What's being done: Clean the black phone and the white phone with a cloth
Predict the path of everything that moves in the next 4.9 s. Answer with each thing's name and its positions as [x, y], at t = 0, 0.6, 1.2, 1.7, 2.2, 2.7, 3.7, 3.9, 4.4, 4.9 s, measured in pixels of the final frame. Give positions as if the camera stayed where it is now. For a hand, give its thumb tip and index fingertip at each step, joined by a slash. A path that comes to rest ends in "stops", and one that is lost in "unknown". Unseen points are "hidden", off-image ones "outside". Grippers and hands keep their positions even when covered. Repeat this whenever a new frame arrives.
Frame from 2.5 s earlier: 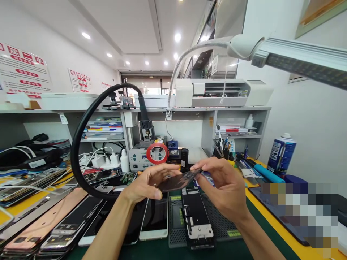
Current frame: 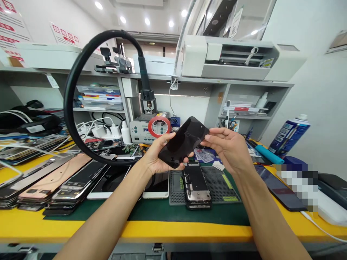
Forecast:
right hand: [205, 135]/[210, 132] [207, 135]/[211, 132] [211, 134]/[209, 133] [210, 135]/[209, 133] [208, 133]/[208, 132] [207, 134]/[207, 131] [209, 135]/[208, 131] [210, 135]/[208, 131] [215, 135]/[209, 130] [203, 133]/[207, 142]

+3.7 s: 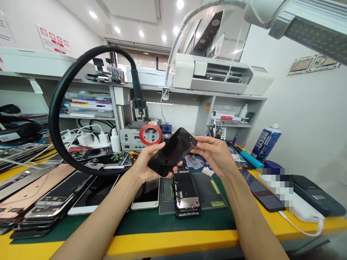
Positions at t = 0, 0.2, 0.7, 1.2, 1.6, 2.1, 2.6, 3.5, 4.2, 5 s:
black phone screen panel: [172, 152] [172, 153] [172, 154] [178, 153] [207, 164] [204, 171] [209, 164] [207, 165] [210, 163] [211, 163]
left hand: [166, 144]/[180, 152] [165, 143]/[180, 153] [163, 143]/[180, 155] [171, 144]/[185, 152] [195, 162]/[189, 149] [209, 157]/[211, 148] [211, 167]/[218, 146] [216, 168]/[217, 149] [219, 169]/[217, 150] [219, 168]/[220, 150]
right hand: [196, 143]/[196, 139] [196, 143]/[196, 140] [201, 144]/[195, 138] [190, 142]/[194, 149] [208, 152]/[217, 160] [208, 167]/[206, 160] [214, 159]/[213, 155] [216, 161]/[215, 157] [219, 161]/[217, 156] [220, 159]/[218, 157]

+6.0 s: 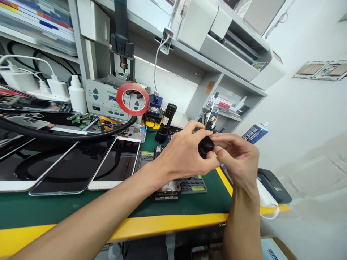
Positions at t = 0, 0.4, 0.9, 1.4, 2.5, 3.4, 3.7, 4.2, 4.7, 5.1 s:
black phone screen panel: [205, 147] [205, 147] [203, 147] [204, 148] [196, 146] [193, 147] [192, 147] stops
left hand: [211, 153]/[216, 139] [209, 152]/[214, 138] [209, 152]/[212, 140] [209, 152]/[213, 138] [203, 144]/[209, 126] [194, 136]/[201, 122] [191, 133]/[199, 120] [187, 133]/[195, 119] [196, 137]/[194, 119] [194, 139]/[193, 118]
right hand: [215, 148]/[215, 140] [214, 147]/[213, 140] [213, 147]/[212, 140] [213, 147]/[212, 141] [207, 142]/[207, 132] [202, 146]/[201, 133] [201, 147]/[200, 137] [198, 150]/[197, 141] [197, 152]/[194, 144] [197, 153]/[193, 147]

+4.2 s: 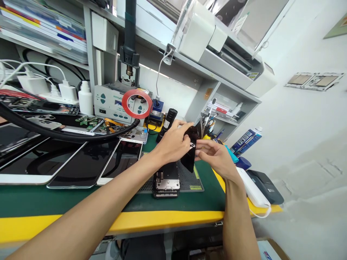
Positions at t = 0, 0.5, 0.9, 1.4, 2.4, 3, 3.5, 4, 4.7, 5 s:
left hand: [186, 135]/[194, 123] [195, 139]/[193, 123] [192, 141]/[192, 123] stops
right hand: [196, 151]/[195, 143] [195, 154]/[192, 146] [195, 154]/[192, 148] [194, 156]/[192, 148] [195, 159]/[191, 150] [195, 161]/[190, 151] [194, 162]/[191, 153] stops

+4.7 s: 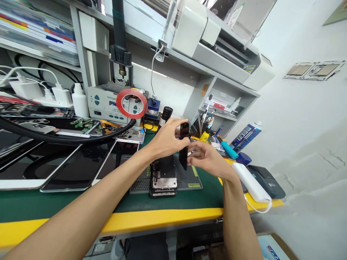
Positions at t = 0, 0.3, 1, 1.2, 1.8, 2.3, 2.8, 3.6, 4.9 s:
right hand: [190, 161]/[188, 151] [191, 161]/[188, 152] [193, 157]/[187, 153] [191, 154]/[188, 154] [190, 151]/[188, 154] [190, 150]/[189, 154] [190, 151]/[188, 149] [190, 154]/[187, 148] [192, 153]/[189, 145]

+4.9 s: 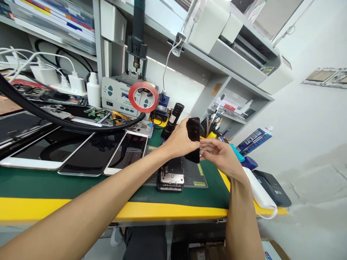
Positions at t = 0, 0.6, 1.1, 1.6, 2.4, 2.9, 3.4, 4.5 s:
left hand: [200, 143]/[194, 120] [199, 147]/[191, 122] [200, 148]/[193, 121] [200, 149]/[194, 122] [204, 151]/[203, 124] [204, 152]/[204, 124] [204, 152]/[204, 122] [203, 152]/[202, 121]

